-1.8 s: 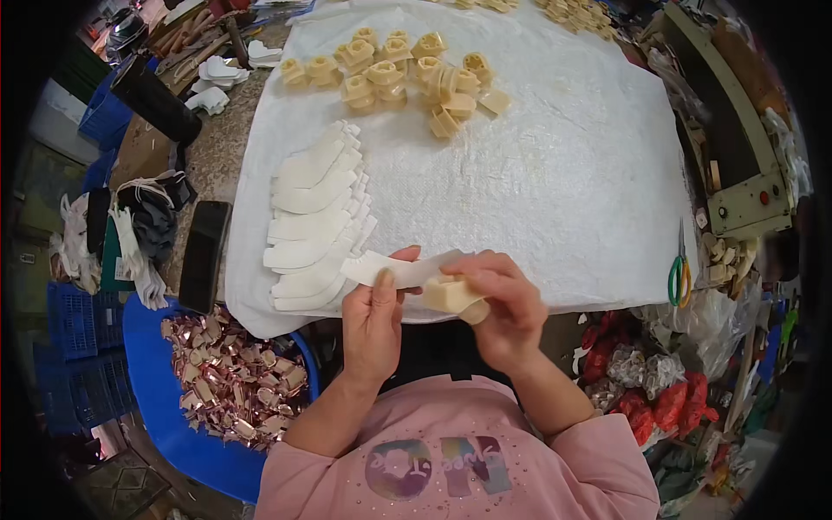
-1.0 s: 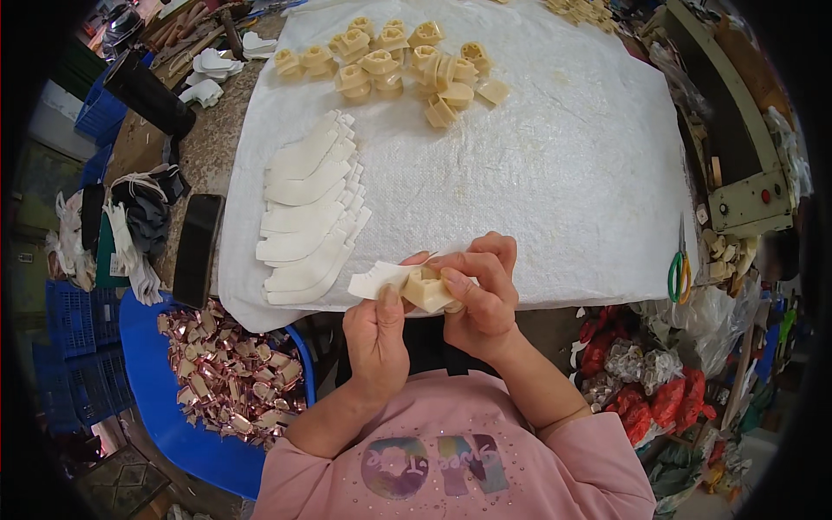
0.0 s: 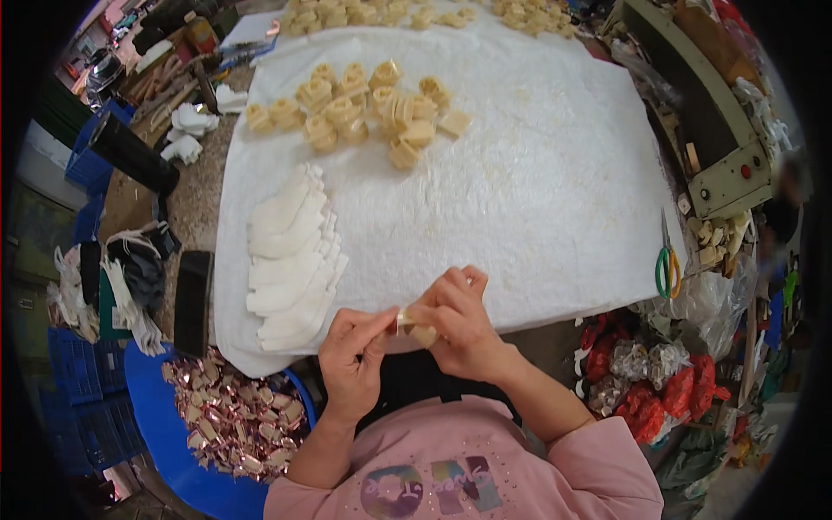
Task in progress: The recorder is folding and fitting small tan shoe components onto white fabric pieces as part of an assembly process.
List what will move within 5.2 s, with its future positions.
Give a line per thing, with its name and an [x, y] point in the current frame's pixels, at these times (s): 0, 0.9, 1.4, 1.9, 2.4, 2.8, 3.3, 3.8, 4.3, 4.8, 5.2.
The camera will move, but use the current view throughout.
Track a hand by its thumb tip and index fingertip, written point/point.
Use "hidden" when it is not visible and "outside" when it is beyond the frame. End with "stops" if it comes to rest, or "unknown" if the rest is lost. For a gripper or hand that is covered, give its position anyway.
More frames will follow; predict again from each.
tan plastic heel block: [410, 321] [400, 321] [420, 349] [422, 326] [421, 351] [418, 326] [431, 329] [431, 326] [422, 337] [428, 354] [421, 338]
white strip with metallic pink face: [400, 322] [400, 341] [429, 327] [418, 316] [425, 344] [429, 328] [433, 340] [434, 320] [410, 324] stops
left hand: [391, 331]/[392, 312] [389, 330]/[393, 328] [412, 359]/[409, 356] [411, 338]/[416, 337] [419, 357]/[414, 362] [408, 332]/[401, 322] [427, 331]/[419, 322] [437, 353]/[429, 336] [412, 338]/[418, 296] [417, 355]/[420, 296] [408, 333]/[413, 296]
right hand: [431, 328]/[412, 320] [421, 331]/[407, 319] [461, 325]/[441, 315] [440, 329]/[425, 316] [431, 347]/[415, 318] [438, 315]/[421, 293] [431, 318]/[438, 314] [436, 335]/[423, 293] [427, 337]/[424, 313] [418, 331]/[406, 338] [428, 338]/[402, 317]

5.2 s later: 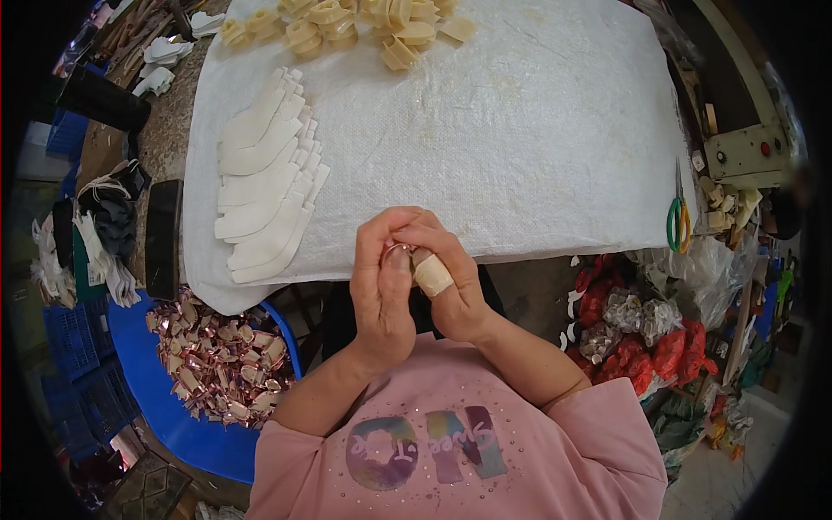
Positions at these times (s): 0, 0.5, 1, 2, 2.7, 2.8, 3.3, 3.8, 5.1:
tan plastic heel block: [415, 261] [405, 242] [416, 250] [413, 249] [264, 277] [217, 305] hidden hidden hidden
white strip with metallic pink face: [404, 250] [387, 236] [408, 268] [419, 227] [270, 259] [218, 292] hidden hidden hidden
left hand: [398, 255]/[406, 210] [378, 268]/[374, 181] [422, 268]/[406, 218] [437, 246]/[400, 229] [283, 274]/[249, 259] [230, 305]/[200, 293] [230, 298]/[218, 279] [276, 256]/[270, 243] [278, 259]/[273, 245]
right hand: [423, 262]/[391, 235] [420, 244]/[428, 202] [436, 208]/[427, 223] [443, 215]/[416, 220] [369, 208]/[357, 181] [347, 211]/[332, 185] [284, 206]/[265, 197] [288, 202]/[272, 199] [302, 181]/[305, 177]

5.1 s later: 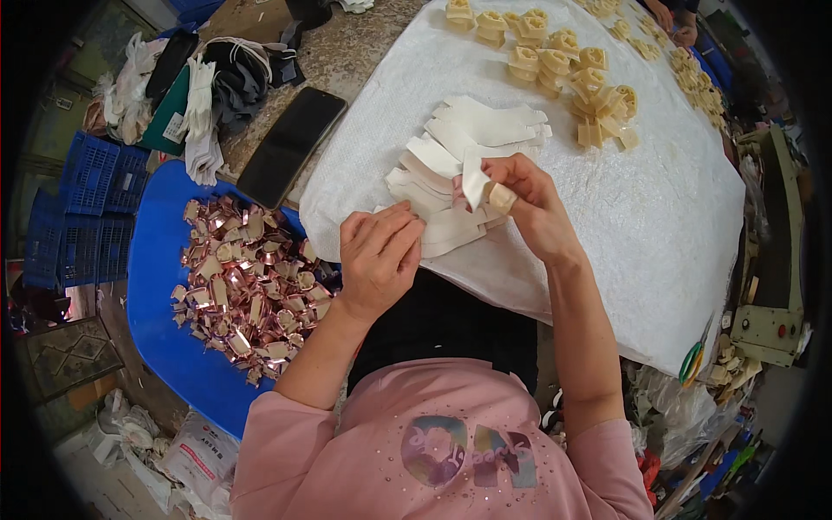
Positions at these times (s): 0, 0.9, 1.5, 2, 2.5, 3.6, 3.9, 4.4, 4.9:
white strip with metallic pink face: [473, 182] [513, 238] [521, 222] [499, 218] [503, 237] [520, 262] [516, 267] [526, 266] [522, 281]
tan plastic heel block: hidden hidden [588, 135] [580, 214] [572, 234] [554, 303] [550, 300] [548, 285] [537, 283]
left hand: [409, 235]/[421, 223] [486, 272]/[491, 240] [518, 227]/[525, 205] [486, 222]/[503, 226] [496, 236]/[514, 224] [522, 271]/[544, 262] [524, 282]/[544, 269] [517, 268]/[529, 258] [523, 283]/[527, 271]
right hand: [486, 188]/[488, 186] [545, 259]/[551, 246] [582, 147]/[591, 149] [573, 231]/[590, 201] [570, 256]/[582, 239] [549, 301]/[580, 295] [549, 300]/[577, 294] [551, 299]/[565, 289] [540, 304]/[545, 309]

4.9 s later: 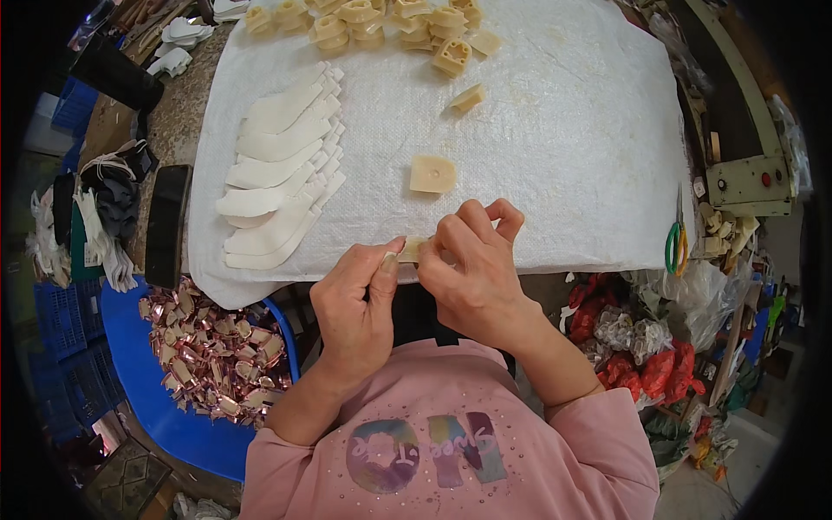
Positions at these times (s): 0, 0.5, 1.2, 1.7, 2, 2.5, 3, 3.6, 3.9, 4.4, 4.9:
white strip with metallic pink face: [394, 255] [413, 265] [399, 272] [442, 263] [434, 255] [446, 281] [431, 266] [434, 267] [446, 271] [410, 266] [413, 266]
tan plastic heel block: [413, 250] [422, 262] [390, 243] [429, 282] [440, 270] [441, 291] [420, 254] [439, 264] [431, 259] [429, 279] [438, 299]
left hand: [391, 258]/[397, 241] [408, 266]/[406, 247] [385, 267]/[389, 257] [412, 295]/[419, 291] [427, 287]/[430, 290] [431, 288]/[420, 299] [414, 258]/[403, 246] [431, 269]/[422, 257] [427, 274]/[422, 269] [417, 275]/[431, 223] [417, 299]/[418, 214]
right hand: [433, 269]/[433, 274] [428, 273]/[426, 263] [425, 281]/[424, 262] [482, 269]/[459, 254] [465, 272]/[444, 258] [449, 274]/[433, 239] [450, 238]/[436, 213] [436, 259]/[444, 252] [446, 275]/[435, 233] [423, 301]/[428, 246] [418, 264]/[412, 270]

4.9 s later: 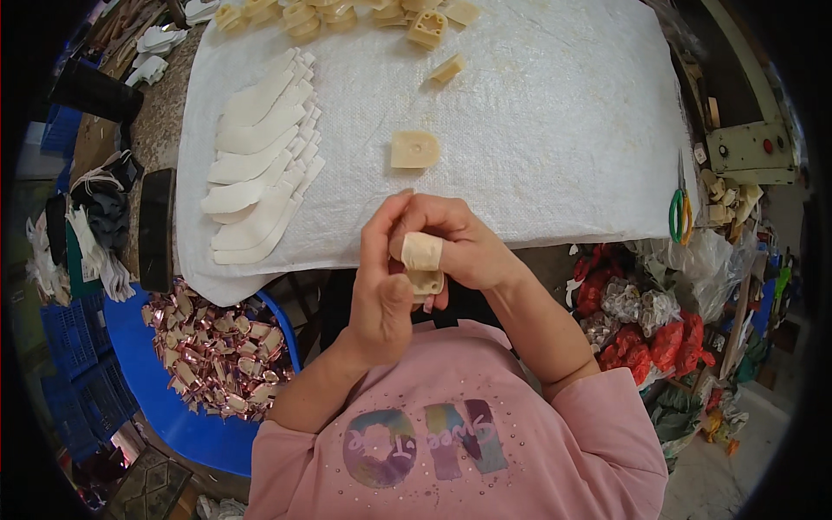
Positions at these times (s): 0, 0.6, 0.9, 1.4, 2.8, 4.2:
white strip with metallic pink face: [397, 247] [400, 246] [373, 233] [396, 235] [417, 320] [397, 238]
tan plastic heel block: [425, 279] [407, 260] [388, 242] [399, 244] [425, 303] [397, 263]
left hand: [397, 281]/[399, 192] [383, 243]/[385, 192] [340, 227]/[374, 177] [425, 286]/[372, 195] [421, 309]/[421, 275] [407, 259]/[376, 248]
right hand: [401, 245]/[397, 251] [412, 260]/[380, 229] [409, 242]/[379, 211] [403, 250]/[407, 227] [441, 269]/[439, 272] [416, 238]/[394, 228]

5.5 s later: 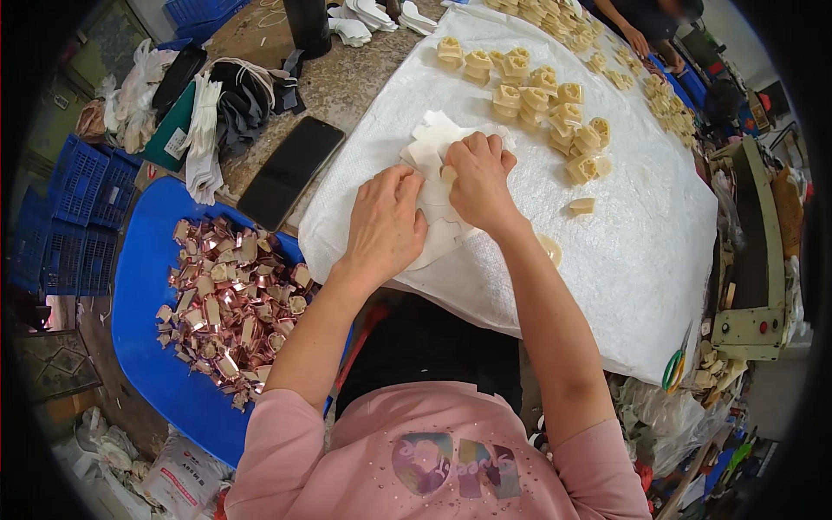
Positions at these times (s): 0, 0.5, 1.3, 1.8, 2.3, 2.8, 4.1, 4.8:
tan plastic heel block: [550, 251] [550, 251] [550, 251] [538, 249] [557, 291] [536, 329] [520, 302] [518, 329]
white strip with metallic pink face: [432, 159] [508, 170] [530, 265] [483, 277] [480, 278] [501, 297] [505, 304] [509, 327]
left hand: [414, 212]/[421, 178] [412, 208]/[420, 178] [452, 205]/[448, 175] [471, 264]/[489, 258] [475, 275]/[492, 266] [506, 305]/[524, 297] [506, 316]/[515, 299] [521, 325]/[510, 322]
right hand: [461, 176]/[451, 166] [520, 192]/[520, 189] [544, 286]/[546, 274] [553, 260]/[553, 222] [557, 303]/[569, 281] [533, 326]/[561, 323] [521, 323]/[523, 319] [509, 340]/[513, 335]

